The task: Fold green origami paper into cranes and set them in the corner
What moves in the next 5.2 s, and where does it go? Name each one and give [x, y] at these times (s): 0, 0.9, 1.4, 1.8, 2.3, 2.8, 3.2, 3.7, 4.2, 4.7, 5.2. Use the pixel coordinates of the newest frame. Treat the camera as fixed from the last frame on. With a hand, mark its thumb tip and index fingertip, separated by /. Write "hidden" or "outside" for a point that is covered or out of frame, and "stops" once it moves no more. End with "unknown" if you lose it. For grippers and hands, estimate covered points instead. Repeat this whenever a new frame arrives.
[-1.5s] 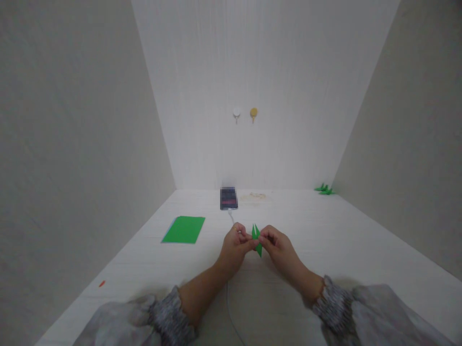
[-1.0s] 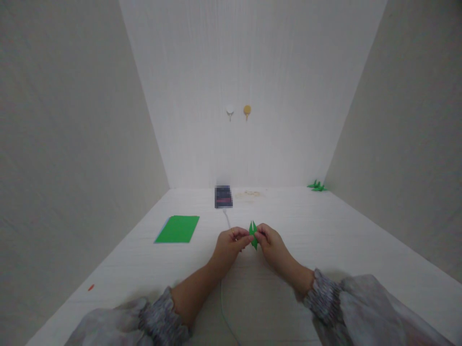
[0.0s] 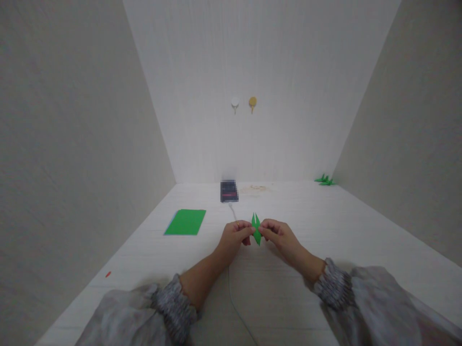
green origami crane: [256, 229] [251, 223] [259, 228] [258, 229] [256, 223] [255, 224] [254, 226] [255, 220] [257, 220] [253, 217] [250, 220]
left hand: [256, 228]/[255, 233] [251, 220]/[246, 220] [257, 229]/[257, 225] [259, 235]/[255, 224] [257, 229]/[250, 217] [254, 230]/[247, 222] [254, 228]/[245, 222] [247, 223]/[244, 217] [254, 226]/[252, 217] [252, 224]/[249, 218] [250, 222]/[247, 218]
right hand: [259, 228]/[262, 235] [258, 229]/[257, 225] [260, 224]/[259, 228] [259, 224]/[260, 230] [257, 226]/[259, 232] [256, 229]/[256, 227] [257, 227]/[256, 228] [259, 225]/[256, 226] [259, 227]/[251, 223] [267, 220]/[267, 214] [261, 220]/[260, 229]

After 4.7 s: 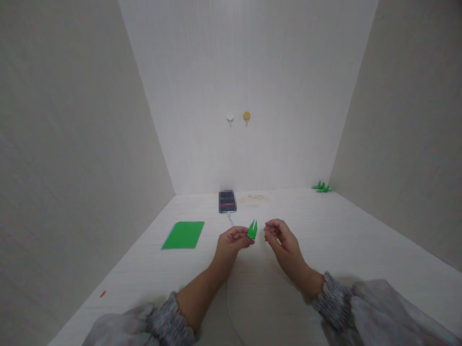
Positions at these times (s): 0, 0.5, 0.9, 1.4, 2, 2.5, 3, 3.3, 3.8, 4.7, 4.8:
green origami crane: [253, 231] [250, 234] [257, 233] [258, 244] [254, 247] [253, 249] stops
left hand: [252, 238]/[249, 232] [250, 236]/[247, 231] [249, 236]/[246, 227] [260, 250]/[257, 241] [256, 243]/[254, 242] [257, 244]/[257, 246] [256, 243]/[254, 245] stops
right hand: [267, 233]/[267, 227] [261, 233]/[260, 243] [261, 236]/[263, 235] [257, 240]/[259, 234] [262, 235]/[255, 233] [259, 238]/[255, 238] [258, 239]/[254, 239] [259, 239]/[254, 239] [260, 241]/[257, 243] stops

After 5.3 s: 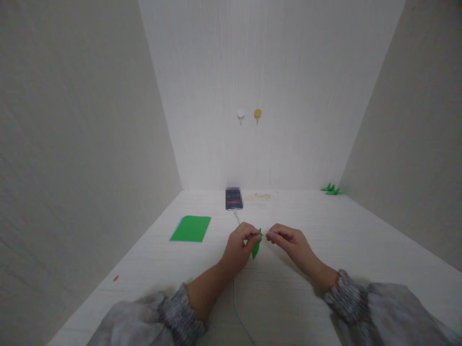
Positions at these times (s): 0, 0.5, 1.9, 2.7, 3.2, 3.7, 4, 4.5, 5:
left hand: [261, 237]/[261, 239] [260, 239]/[265, 242] [263, 248]/[265, 251] [262, 239]/[262, 240] stops
right hand: [269, 234]/[268, 241] [265, 238]/[266, 245] [267, 248]/[268, 256] [270, 240]/[265, 240] [270, 238]/[268, 241] [268, 238]/[267, 242] stops

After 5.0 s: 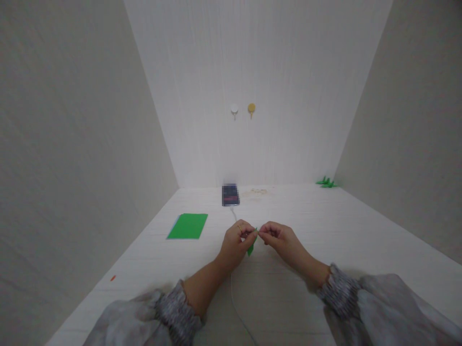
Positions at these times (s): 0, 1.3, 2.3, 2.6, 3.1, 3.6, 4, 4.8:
left hand: [257, 233]/[257, 237] [260, 240]/[259, 239] [260, 236]/[257, 236] [260, 237]/[257, 236] [259, 242]/[257, 236] [263, 248]/[254, 230] [263, 252]/[257, 236] [261, 246]/[251, 234]
right hand: [260, 233]/[260, 237] [263, 232]/[264, 238] [263, 227]/[263, 235] [261, 230]/[262, 235] [264, 224]/[262, 229] [260, 231]/[263, 241] [261, 235]/[262, 242] [266, 230]/[259, 226]

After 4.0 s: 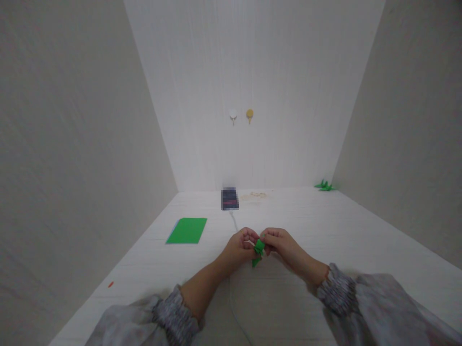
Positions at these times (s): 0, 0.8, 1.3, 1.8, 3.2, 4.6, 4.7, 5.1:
green origami crane: [258, 250] [257, 241] [257, 238] [257, 239] [260, 231] stops
left hand: [263, 254]/[257, 239] [261, 248]/[251, 236] [260, 243]/[251, 231] [259, 243]/[251, 232] [259, 236]/[256, 240] [266, 248]/[261, 246] stops
right hand: [261, 237]/[262, 244] [266, 232]/[259, 228] [262, 235]/[257, 236] [262, 236]/[263, 247] [264, 235]/[256, 234] [263, 229]/[263, 235] stops

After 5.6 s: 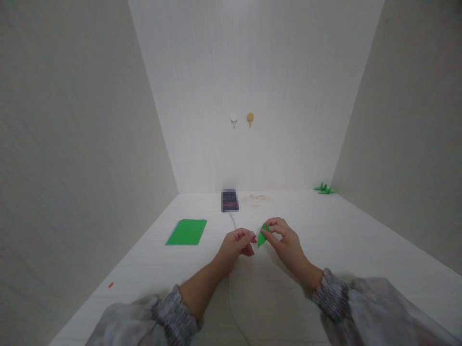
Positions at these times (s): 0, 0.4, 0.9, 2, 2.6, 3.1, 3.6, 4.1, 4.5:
green origami crane: [262, 235] [257, 239] [257, 243] [257, 239] [257, 240] [256, 238] [258, 232] [260, 232] [286, 215]
left hand: [255, 235]/[254, 238] [256, 244]/[249, 233] [253, 242]/[248, 229] [251, 237]/[245, 225] [250, 237]/[246, 228] [249, 236]/[244, 227] [255, 237]/[247, 226] [259, 241]/[251, 226] [261, 230]/[258, 226]
right hand: [263, 231]/[264, 237] [269, 225]/[263, 224] [260, 240]/[264, 252] [263, 235]/[267, 248] [267, 233]/[271, 247] [270, 226]/[267, 239] [262, 237]/[264, 236] [266, 233]/[268, 238] [293, 214]/[293, 219]

